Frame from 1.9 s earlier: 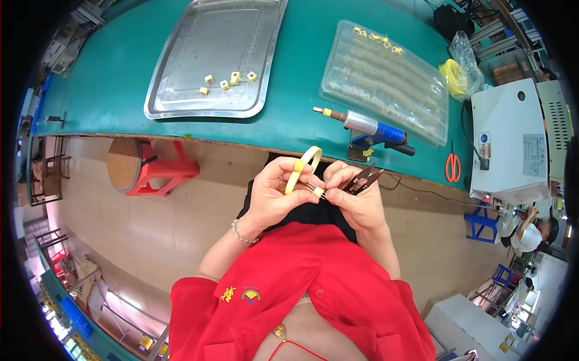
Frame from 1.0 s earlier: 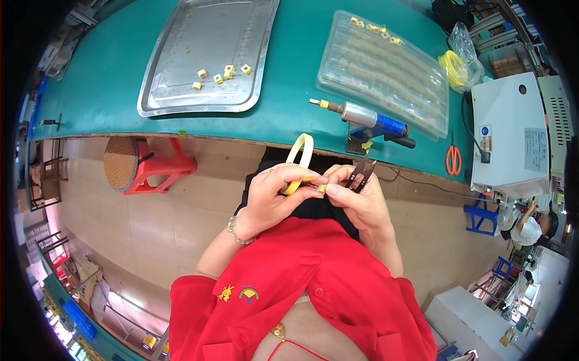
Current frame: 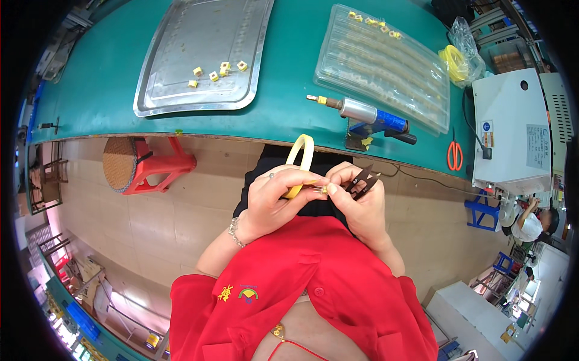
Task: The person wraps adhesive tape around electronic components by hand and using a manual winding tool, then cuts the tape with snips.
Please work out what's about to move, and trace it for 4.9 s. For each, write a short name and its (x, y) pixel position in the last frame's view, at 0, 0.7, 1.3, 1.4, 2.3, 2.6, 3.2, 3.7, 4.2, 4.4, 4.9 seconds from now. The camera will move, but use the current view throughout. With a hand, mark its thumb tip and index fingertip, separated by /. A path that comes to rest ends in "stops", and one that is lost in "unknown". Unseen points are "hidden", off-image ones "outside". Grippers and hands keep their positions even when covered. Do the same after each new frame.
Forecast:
yellow tape roll: (299, 162) (295, 159) (300, 165) (300, 164) (296, 163) (296, 161) (296, 163) (294, 157) (270, 91) (278, 85) (279, 86)
black thread snips: (363, 182) (368, 179) (368, 186) (368, 186) (367, 177) (370, 177) (369, 188) (379, 174) (387, 175) (386, 172) (383, 167)
small yellow pinned component: (324, 190) (316, 177) (319, 187) (319, 187) (322, 186) (323, 186) (324, 185) (319, 173) (293, 95) (302, 94) (305, 98)
left hand: (323, 196)/(317, 178) (309, 179)/(299, 157) (315, 187)/(308, 163) (315, 187)/(308, 163) (315, 191)/(310, 172) (316, 189)/(313, 173) (323, 191)/(317, 175) (313, 180)/(304, 160) (293, 107)/(276, 86) (298, 105)/(287, 85) (296, 109)/(284, 91)
right hand: (329, 188)/(331, 189) (333, 183)/(329, 177) (327, 190)/(327, 179) (327, 190)/(327, 179) (330, 192)/(333, 179) (332, 192)/(333, 180) (330, 189)/(332, 181) (339, 177)/(340, 161) (355, 172)/(353, 164) (354, 168)/(352, 162) (352, 164)/(351, 158)

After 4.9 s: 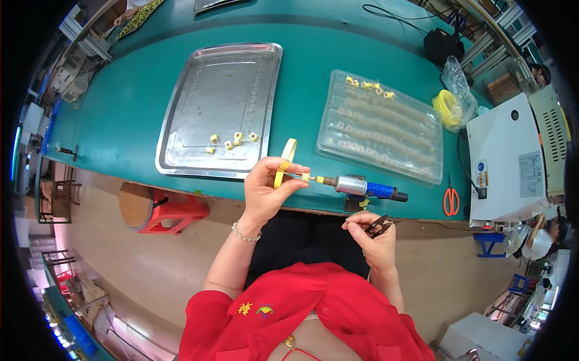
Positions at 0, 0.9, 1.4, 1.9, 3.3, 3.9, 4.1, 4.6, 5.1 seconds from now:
yellow tape roll: (285, 162) (297, 221) (314, 238) (317, 213) (317, 229) (303, 220) (306, 222) (309, 205) (310, 205)
black thread snips: (377, 227) (365, 229) (340, 247) (350, 169) (364, 260) (337, 275) (355, 251) (351, 159) (353, 155)
left hand: (300, 181)/(290, 167) (296, 234)/(306, 215) (315, 254)/(320, 216) (315, 231)/(326, 211) (318, 231)/(325, 223) (320, 234)/(316, 219) (321, 235)/(317, 221) (314, 221)/(321, 206) (313, 223)/(321, 208)
right hand: (350, 226)/(349, 221) (336, 226)/(333, 220) (326, 234)/(328, 234) (329, 167)/(332, 168) (327, 252)/(327, 239) (329, 252)/(320, 246) (335, 232)/(335, 228) (328, 168)/(332, 169) (326, 169)/(331, 169)

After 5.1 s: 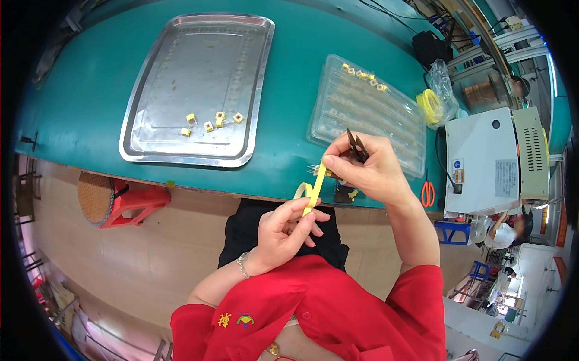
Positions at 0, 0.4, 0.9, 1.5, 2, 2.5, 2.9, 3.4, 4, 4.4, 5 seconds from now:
yellow tape roll: (305, 197) (304, 197) (305, 195) (303, 200) (300, 196) (301, 193) (304, 194) (304, 192) (295, 181) stops
black thread snips: (357, 147) (354, 143) (331, 133) (378, 187) (403, 220) (433, 176) (396, 197) (395, 215) (363, 170) (355, 179) (349, 147)
winding tool's black crank handle: (388, 192) (388, 192) (388, 192) (388, 192) (388, 208) (402, 163) (384, 186) (377, 200) hidden hidden hidden
left hand: (309, 217)/(316, 200) (307, 215)/(314, 199) (305, 213)/(311, 197) (304, 207)/(309, 190) (300, 203)/(295, 174) (302, 200)/(296, 172) (304, 202)/(297, 175) (301, 200)/(299, 174) (310, 180)/(306, 152) (313, 180)/(314, 167) (313, 178)/(313, 165)
right hand: (328, 160)/(332, 160) (326, 160)/(330, 161) (321, 165)/(323, 164) (398, 152)/(392, 150) (393, 215)/(390, 206) (418, 163)/(416, 156) (380, 189)/(380, 186) (381, 207)/(382, 203) (340, 177)/(337, 164) (332, 176)/(330, 162) (328, 178)/(327, 168)

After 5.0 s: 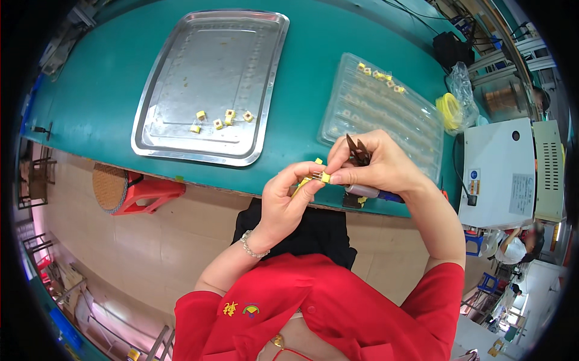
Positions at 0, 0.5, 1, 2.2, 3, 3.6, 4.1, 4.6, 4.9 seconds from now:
yellow tape roll: (301, 184) (301, 185) (302, 186) (301, 189) (303, 209) (307, 201) (305, 197) (310, 193) (322, 196)
black thread snips: (358, 152) (356, 152) (361, 158) (425, 159) (424, 235) (412, 197) (433, 182) (428, 179) (407, 228)
winding tool's black crank handle: hidden hidden hidden (400, 202) (396, 211) (397, 188) (405, 163) (400, 164) (384, 209)
left hand: (319, 182)/(321, 168) (319, 183)/(320, 171) (322, 184)/(322, 171) (316, 186)/(310, 154) (302, 218)/(298, 189) (308, 212)/(302, 183) (305, 208)/(300, 178) (305, 201)/(301, 173) (311, 182)/(321, 179)
right hand: (334, 183)/(334, 173) (332, 182)/(336, 175) (335, 182)/(339, 177) (396, 149)/(395, 140) (413, 221)/(410, 212) (398, 185)/(398, 179) (421, 165)/(421, 158) (415, 165)/(413, 161) (396, 216)/(395, 210)

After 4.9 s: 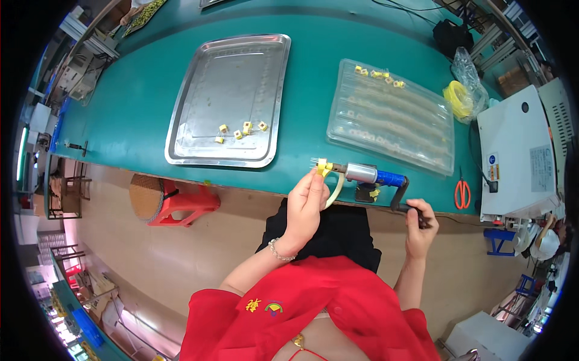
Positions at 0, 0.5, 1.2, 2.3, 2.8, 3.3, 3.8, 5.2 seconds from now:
yellow tape roll: (331, 190) (321, 196) (324, 207) (242, 185) (256, 197) (273, 235) (274, 246) (111, 327)
black thread snips: (422, 220) (412, 201) (342, 171) (253, 148) (490, 339) outside outside hidden
small yellow pinned component: (322, 164) (322, 164) (322, 164) (254, 132) (240, 143) stops
winding tool's black crank handle: (398, 203) (406, 190) stops
left hand: (319, 177)/(330, 175) (320, 182)/(330, 180) (321, 184)/(334, 187) (230, 184)/(225, 168) (245, 199)/(237, 180) (263, 235)/(256, 213) (264, 244)/(259, 226) outside
right hand: (410, 209)/(410, 203) (408, 201)/(415, 179) (359, 181)/(351, 157) (277, 141)/(252, 117) unknown

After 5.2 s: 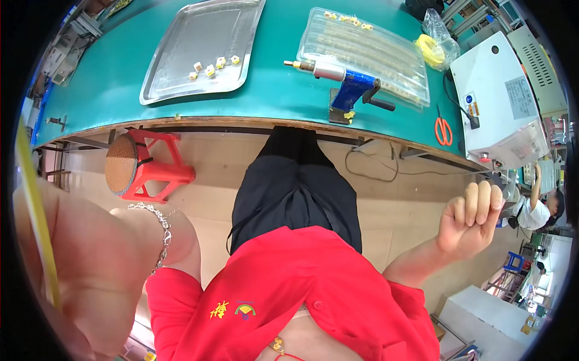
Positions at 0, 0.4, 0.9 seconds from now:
yellow tape roll: (36, 212) (102, 21) hidden
right hand: (502, 204)/(494, 214) (481, 160)/(476, 151) unknown

